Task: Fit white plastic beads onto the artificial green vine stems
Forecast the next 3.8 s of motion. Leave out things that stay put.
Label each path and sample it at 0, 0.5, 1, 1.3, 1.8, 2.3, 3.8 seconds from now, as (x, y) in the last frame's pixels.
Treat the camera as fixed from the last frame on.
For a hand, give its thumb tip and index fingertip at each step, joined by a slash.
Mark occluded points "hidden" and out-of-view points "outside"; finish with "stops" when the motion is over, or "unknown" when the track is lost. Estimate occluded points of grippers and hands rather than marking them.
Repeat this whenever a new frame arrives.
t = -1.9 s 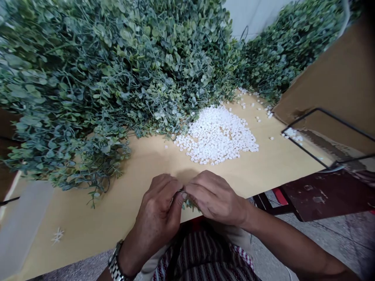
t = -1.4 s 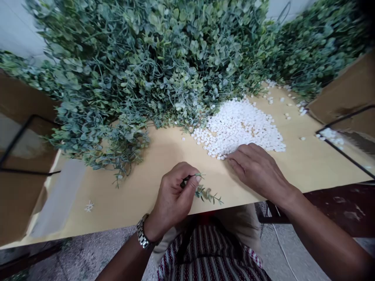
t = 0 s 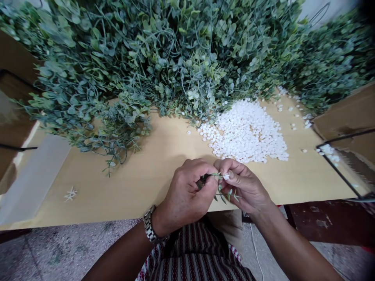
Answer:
green vine sprig: (221, 188) (220, 187) (219, 186) (218, 184) (203, 164) (202, 169) (208, 174)
white plastic bead: (226, 176) (223, 175) (222, 173) (219, 171) (197, 155) hidden hidden
white plastic bead: hidden hidden hidden hidden hidden (230, 159) (224, 167)
left hand: (214, 177)/(220, 188) (213, 176)/(219, 185) (214, 175)/(221, 181) (215, 173)/(219, 180) (196, 156)/(195, 161) (192, 169)/(205, 158) (217, 174)/(221, 186)
right hand: (224, 173)/(224, 176) (223, 171)/(222, 175) (222, 169)/(221, 173) (222, 168)/(219, 166) (231, 158)/(227, 160) (231, 160)/(230, 161) (225, 168)/(224, 169)

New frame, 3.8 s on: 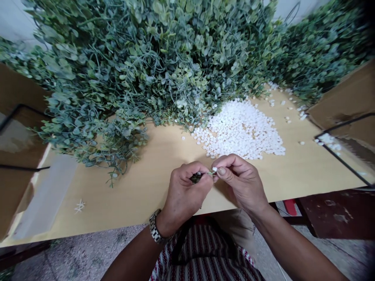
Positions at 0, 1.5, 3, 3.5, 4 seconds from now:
green vine sprig: (200, 176) (181, 189) (192, 192) (198, 200) (215, 196)
white plastic bead: (215, 169) hidden hidden (209, 185) (226, 191)
left hand: (209, 175)/(213, 187) (183, 170)/(186, 171) (196, 190)/(198, 169) (204, 189)/(209, 195) (213, 192)/(220, 202)
right hand: (216, 170)/(216, 171) (195, 184)/(192, 185) (206, 188)/(198, 190) (211, 187)/(211, 185) (225, 190)/(227, 191)

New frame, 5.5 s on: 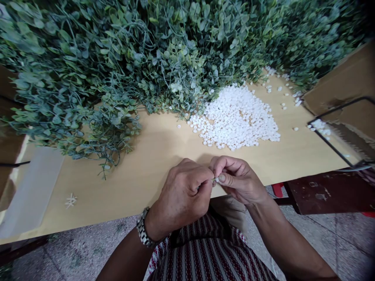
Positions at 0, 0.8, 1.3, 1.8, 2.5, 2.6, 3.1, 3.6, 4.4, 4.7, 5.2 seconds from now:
green vine sprig: (212, 182) (212, 179) (195, 179) (202, 176) (197, 164) (198, 164) (196, 151) (196, 153) stops
white plastic bead: (217, 180) (215, 177) (189, 173) (176, 184) hidden hidden hidden hidden hidden hidden hidden
left hand: (208, 178)/(213, 194) (209, 175)/(216, 189) (192, 171)/(201, 172) (171, 183)/(185, 174) (199, 175)/(206, 169) (200, 176)/(208, 170) (201, 162)/(209, 161) (210, 170)/(211, 182) (210, 175)/(212, 192) (209, 174)/(216, 187) (210, 175)/(214, 186)
right hand: (216, 177)/(218, 177) (215, 175)/(217, 172) (215, 175)/(205, 158) (210, 169)/(211, 162) (198, 185)/(194, 182) (197, 186)/(190, 184) (238, 148)/(232, 150) (223, 164)/(221, 168) (218, 169)/(218, 172) stops

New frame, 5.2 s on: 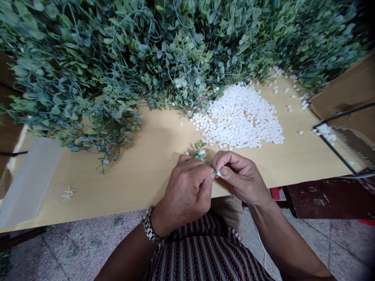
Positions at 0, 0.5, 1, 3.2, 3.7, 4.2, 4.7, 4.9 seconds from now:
green vine sprig: hidden hidden hidden hidden hidden outside (169, 161) (192, 169)
left hand: (211, 175)/(214, 186) (210, 176)/(211, 188) (210, 175)/(207, 190) (105, 223)/(121, 220) (77, 140)/(78, 146) outside (162, 153)/(162, 150) (189, 153)/(187, 155)
right hand: (218, 169)/(218, 172) (217, 170)/(217, 174) (216, 169)/(217, 172) (136, 139)/(126, 140) (125, 119)/(115, 117) (117, 139)/(99, 132) (176, 165)/(182, 160) (201, 178)/(199, 176)

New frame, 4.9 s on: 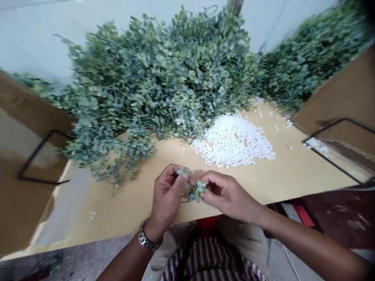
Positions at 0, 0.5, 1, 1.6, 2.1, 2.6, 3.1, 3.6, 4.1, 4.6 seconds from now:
green vine sprig: (193, 186) (205, 190) (204, 196) (209, 209) (209, 207) (207, 200) (210, 211) (210, 218) stops
white plastic bead: hidden hidden hidden hidden (218, 184) (209, 182) (218, 186) (220, 192) stops
left hand: (189, 172)/(188, 174) (206, 179)/(206, 180) (207, 182)/(209, 188) (212, 189)/(214, 201) (212, 185)/(213, 198) (207, 180)/(209, 192) (210, 190)/(211, 203) (212, 195)/(212, 208) (209, 197)/(207, 210) (211, 196)/(217, 209)
right hand: (202, 194)/(201, 193) (235, 166)/(231, 168) (231, 177)/(231, 181) (214, 190)/(215, 188) (213, 186)/(216, 185) (211, 188)/(206, 183) (219, 187)/(216, 184) (219, 192)/(217, 190) (219, 194)/(218, 192) (218, 194)/(219, 195)

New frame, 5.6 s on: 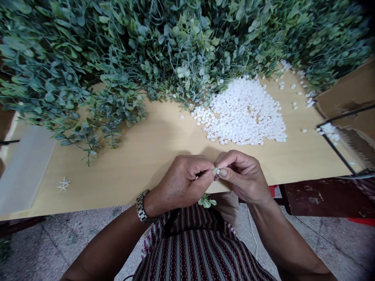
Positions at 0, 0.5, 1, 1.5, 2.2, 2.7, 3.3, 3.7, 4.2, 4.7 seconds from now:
green vine sprig: (207, 198) (204, 172) (198, 161) (209, 167) (203, 175) (199, 168) (221, 198) (194, 179) (194, 174) (192, 177)
white plastic bead: (218, 171) (200, 140) (175, 131) hidden hidden hidden hidden (184, 158) (181, 156) (181, 156)
left hand: (213, 172)/(213, 187) (207, 145)/(204, 153) (187, 140)/(179, 122) (202, 170)/(210, 168) (210, 166)/(209, 163) (200, 160)/(197, 158) (229, 195)/(230, 205) (201, 165)/(197, 166) (203, 159)/(200, 161) (203, 161)/(201, 160)
right hand: (217, 171)/(219, 171) (218, 176)/(214, 172) (218, 172)/(212, 162) (212, 171)/(214, 163) (217, 171)/(212, 168) (223, 169)/(216, 168) (207, 168)/(203, 173) (226, 161)/(218, 153) (232, 141)/(224, 143) (224, 148)/(224, 153)

